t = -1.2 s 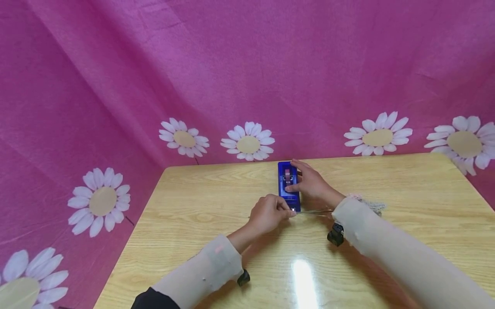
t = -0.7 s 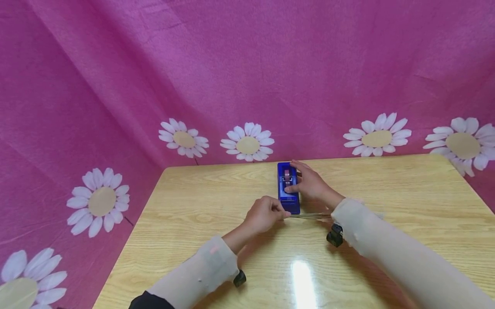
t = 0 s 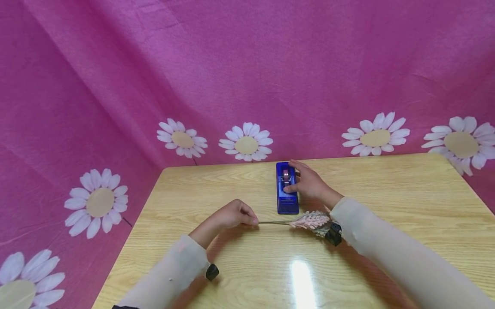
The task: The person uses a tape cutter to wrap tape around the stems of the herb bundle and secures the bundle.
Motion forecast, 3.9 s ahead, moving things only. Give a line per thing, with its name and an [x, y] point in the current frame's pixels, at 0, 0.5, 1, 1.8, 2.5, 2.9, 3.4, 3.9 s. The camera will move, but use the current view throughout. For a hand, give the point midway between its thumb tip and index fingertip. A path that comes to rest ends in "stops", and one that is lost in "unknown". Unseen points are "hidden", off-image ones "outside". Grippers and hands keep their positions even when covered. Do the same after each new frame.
pink and pale green herb bundle: [292, 223] [274, 220] [261, 203] [245, 185] [240, 191] [243, 196] stops
left hand: [261, 219] [244, 220] [235, 212] [234, 204] [241, 204] [248, 208] stops

